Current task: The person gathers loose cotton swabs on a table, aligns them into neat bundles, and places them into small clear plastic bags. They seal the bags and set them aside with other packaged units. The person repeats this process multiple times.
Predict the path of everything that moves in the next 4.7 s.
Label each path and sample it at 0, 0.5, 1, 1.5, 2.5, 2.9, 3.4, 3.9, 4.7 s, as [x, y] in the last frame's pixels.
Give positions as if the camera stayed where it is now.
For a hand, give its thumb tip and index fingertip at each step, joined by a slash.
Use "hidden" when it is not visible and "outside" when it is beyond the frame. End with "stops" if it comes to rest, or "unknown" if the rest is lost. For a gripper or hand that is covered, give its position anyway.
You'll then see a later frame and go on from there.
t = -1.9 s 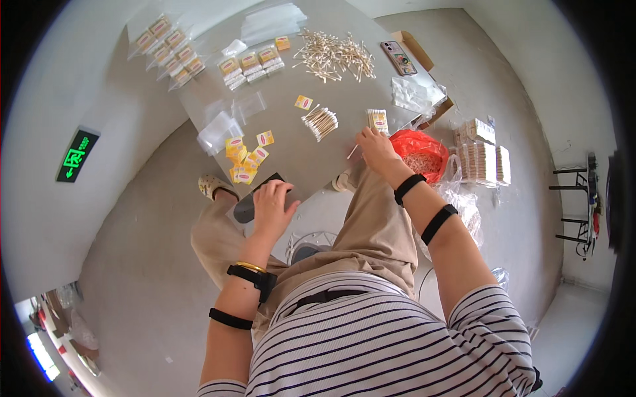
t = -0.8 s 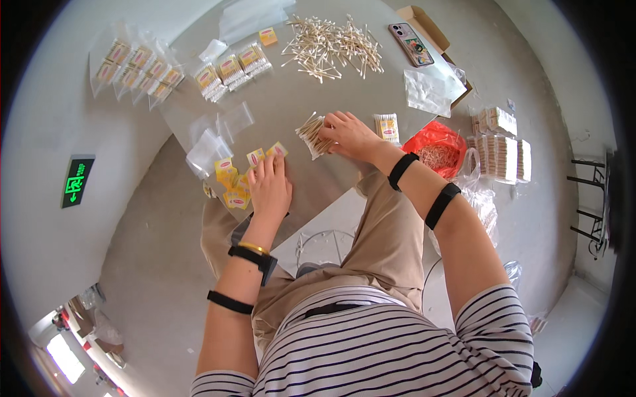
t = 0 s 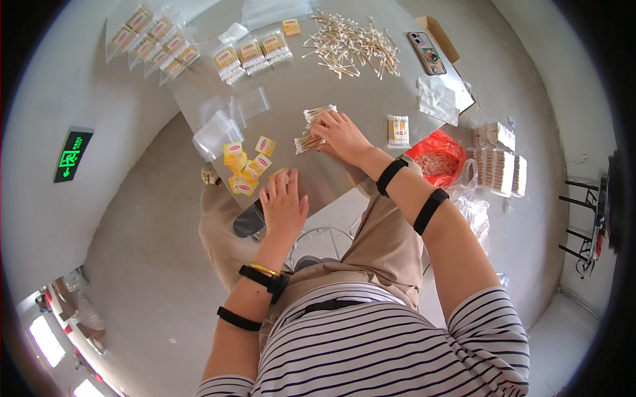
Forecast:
small bunch of cotton swabs: [311, 139] [311, 140] [312, 143] [319, 151] [324, 168] [321, 163] [316, 159] stops
left hand: [303, 198]/[294, 171] [312, 173]/[308, 144] [315, 167]/[309, 146] [314, 162]/[313, 149] [321, 188]/[317, 157] [320, 182]/[315, 148] [319, 182]/[313, 140] [312, 183]/[302, 155] [317, 172]/[306, 140]
right hand: [319, 149]/[316, 138] [321, 152]/[317, 135] [321, 155]/[318, 140] [331, 152]/[325, 131] [335, 186]/[334, 153] [332, 182]/[331, 152] [331, 179]/[332, 151] [330, 180]/[331, 151] [327, 176]/[326, 144]

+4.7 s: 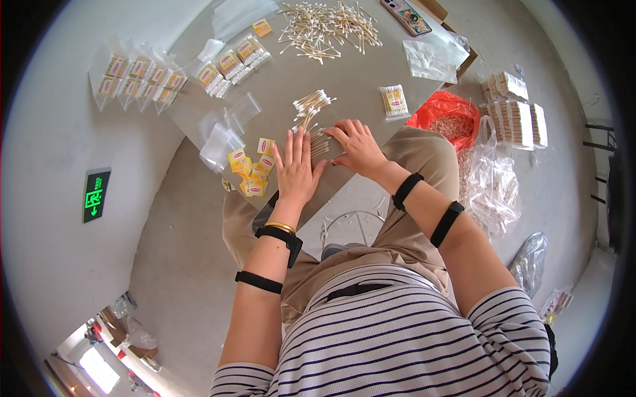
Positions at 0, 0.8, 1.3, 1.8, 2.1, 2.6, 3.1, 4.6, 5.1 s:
left hand: [325, 160]/[306, 132] [322, 157]/[302, 137] [320, 170]/[290, 148] [316, 167]/[312, 164] [315, 160]/[307, 152] [308, 130]/[300, 126] [299, 128]/[297, 126] [323, 152]/[310, 131] [322, 167]/[290, 144]
right hand: [335, 162]/[327, 131] [329, 155]/[318, 127] [336, 165]/[329, 126] [343, 149]/[342, 142] [337, 147]/[335, 140] [336, 140]/[333, 129] [338, 140]/[335, 132] [339, 143]/[334, 125] [326, 163]/[321, 125]

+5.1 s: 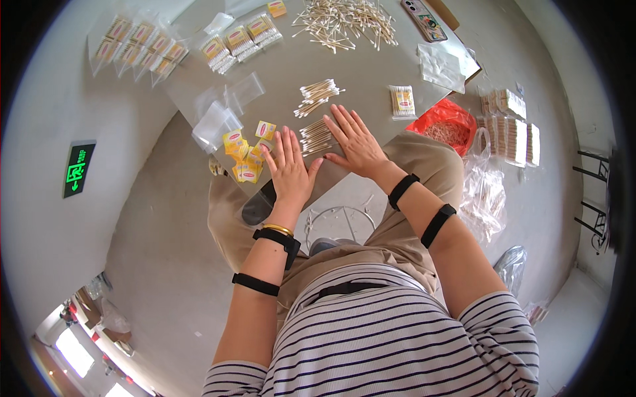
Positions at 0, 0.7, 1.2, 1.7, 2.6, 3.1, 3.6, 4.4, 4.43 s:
left hand: [320, 158]/[289, 131] [318, 162]/[286, 134] [323, 147]/[295, 116] [323, 153]/[291, 128] [310, 147]/[283, 121] [300, 159]/[290, 138] [307, 155]/[297, 137] stops
right hand: [325, 154]/[325, 115] [327, 145]/[327, 111] [337, 146]/[339, 113] [320, 154]/[320, 116] [312, 160]/[314, 119] stops

